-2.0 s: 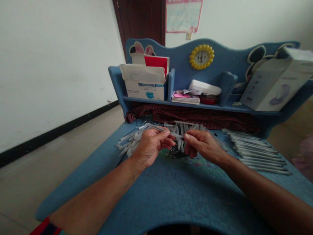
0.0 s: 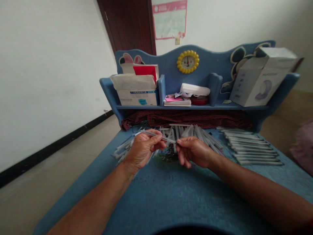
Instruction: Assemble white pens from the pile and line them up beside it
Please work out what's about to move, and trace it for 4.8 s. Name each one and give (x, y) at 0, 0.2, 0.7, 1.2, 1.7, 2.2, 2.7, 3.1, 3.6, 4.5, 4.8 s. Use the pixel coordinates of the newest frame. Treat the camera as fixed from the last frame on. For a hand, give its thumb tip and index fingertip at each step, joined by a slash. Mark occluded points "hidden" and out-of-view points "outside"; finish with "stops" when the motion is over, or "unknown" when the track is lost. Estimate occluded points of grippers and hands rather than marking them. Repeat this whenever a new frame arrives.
white pen: (159, 136) (159, 136) (155, 131) (159, 137) (166, 149) (172, 161) (169, 159) (169, 159) (169, 160) (152, 142) (149, 141)
left hand: (164, 137)/(162, 135) (162, 135)/(160, 134) (155, 130)/(157, 131) (160, 133)/(162, 134) (171, 143)/(169, 148) (181, 156)/(179, 159) (176, 151)/(174, 155) (178, 152)/(176, 157) (179, 155)/(179, 159) (158, 133)/(158, 135) (154, 132)/(154, 135)
right hand: (176, 141)/(177, 151) (176, 140)/(176, 151) (179, 134)/(180, 143) (209, 152)/(215, 153) (209, 152)/(211, 155) (184, 157)/(185, 160) (179, 155)/(177, 156) (184, 142)/(184, 141) (188, 140)/(187, 139) (191, 165)/(190, 165) (183, 159)/(184, 161)

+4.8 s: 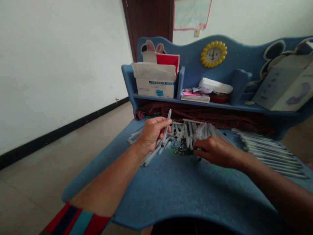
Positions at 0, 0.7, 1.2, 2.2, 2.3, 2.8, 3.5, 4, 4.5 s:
white pen: (166, 130) (163, 130) (172, 137) (181, 147) (182, 147) (181, 148) (182, 147) (186, 142) (247, 119)
translucent pen cap: hidden hidden (193, 131) (199, 135) (199, 136) (197, 140) (196, 140) (193, 125) (240, 112)
left hand: (172, 122)/(171, 125) (170, 122)/(168, 127) (181, 132)/(179, 138) (191, 147)/(189, 151) (191, 148)/(189, 152) (191, 147)/(188, 152) (191, 148)/(187, 151) (192, 139)/(190, 141) (189, 136)/(187, 139)
right hand: (196, 153)/(197, 155) (170, 143)/(169, 145) (194, 134)/(194, 134) (204, 137)/(202, 135) (204, 139)/(202, 137) (202, 140)/(200, 139) (200, 140)/(200, 140) (189, 133)/(191, 136) (244, 119)/(244, 121)

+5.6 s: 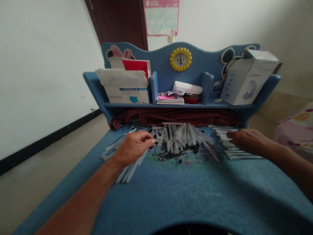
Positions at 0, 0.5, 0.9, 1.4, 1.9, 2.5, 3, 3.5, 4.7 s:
white pen: hidden hidden hidden hidden (133, 139) (127, 134) (130, 135) (143, 140) (155, 141)
thin pen refill: hidden hidden hidden hidden hidden hidden hidden (179, 181) (175, 151)
left hand: (154, 141)/(154, 143) (146, 150)/(144, 153) (143, 157)/(140, 160) (143, 156)/(140, 160) (135, 134)/(133, 139) (127, 126)/(127, 131) (131, 127)/(129, 131) (144, 133)/(142, 137) (154, 140)/(156, 140)
right hand: (231, 139)/(230, 140) (192, 152)/(192, 152) (187, 157)/(186, 158) (189, 154)/(189, 155) (159, 156)/(159, 159) (138, 156)/(141, 158) (142, 155)/(146, 156) (164, 169)/(156, 169) (166, 150)/(161, 143)

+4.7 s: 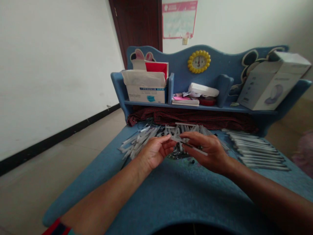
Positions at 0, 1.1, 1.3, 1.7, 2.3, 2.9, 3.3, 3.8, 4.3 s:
left hand: (170, 136)/(172, 137) (169, 135)/(170, 134) (169, 135)/(171, 134) (169, 134)/(170, 134) (169, 134)/(170, 134) (168, 133)/(169, 133) (168, 134)/(169, 134) (167, 132)/(168, 131) (166, 131)/(166, 130)
right hand: (185, 146)/(180, 139) (201, 159)/(195, 160) (199, 158)/(195, 162) (188, 144)/(186, 143) (186, 147)/(185, 146) (185, 146)/(186, 146) (185, 145)/(186, 146) (186, 143)/(188, 145) (186, 143)/(187, 143)

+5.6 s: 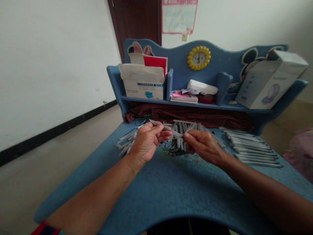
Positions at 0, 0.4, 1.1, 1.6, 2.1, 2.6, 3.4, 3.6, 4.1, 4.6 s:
white pen: (166, 129) (166, 129) (166, 128) (165, 128) (165, 128) (165, 126) (156, 127) (154, 129) stops
small black pen end plug: hidden hidden hidden hidden (182, 137) (182, 137) (161, 146) (158, 149) (155, 150) (156, 151)
left hand: (164, 126)/(162, 125) (165, 126)/(162, 125) (165, 126)/(162, 124) (164, 127)/(161, 125) (165, 127)/(161, 125) (163, 124)/(161, 122) (158, 118)/(156, 123) (157, 118)/(156, 123) (156, 119)/(154, 124) (158, 121)/(158, 125)
right hand: (184, 137)/(187, 148) (184, 138)/(187, 147) (183, 139)/(187, 146) (181, 138)/(184, 145) (181, 138)/(185, 147) (181, 136)/(182, 146) (177, 142)/(178, 145) (167, 140)/(168, 141) (163, 140)/(161, 139) (164, 140)/(164, 138)

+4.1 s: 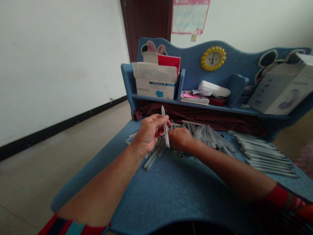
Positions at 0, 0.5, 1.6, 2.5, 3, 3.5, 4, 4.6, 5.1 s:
white pen: (165, 127) (167, 129) (181, 149) (182, 152) (181, 152) (183, 144) (224, 125) (265, 150) hidden
small black pen end plug: (168, 148) (168, 150) (170, 165) (168, 166) (167, 167) (174, 162) hidden hidden hidden
translucent pen cap: hidden hidden (195, 131) (195, 140) (194, 139) (193, 128) (223, 116) hidden hidden
left hand: (170, 118)/(167, 122) (171, 119)/(171, 124) (191, 142)/(191, 149) (193, 148)/(189, 155) (193, 147)/(190, 153) (192, 139)/(189, 147) (194, 138)/(191, 139) (193, 140)/(189, 140) (185, 134)/(183, 135)
right hand: (172, 139)/(170, 138) (173, 139)/(173, 138) (198, 125)/(199, 128) (198, 138)/(202, 143) (197, 138)/(197, 144) (193, 130)/(193, 137) (222, 125)/(225, 129) (268, 148)/(262, 150) (263, 150)/(259, 151)

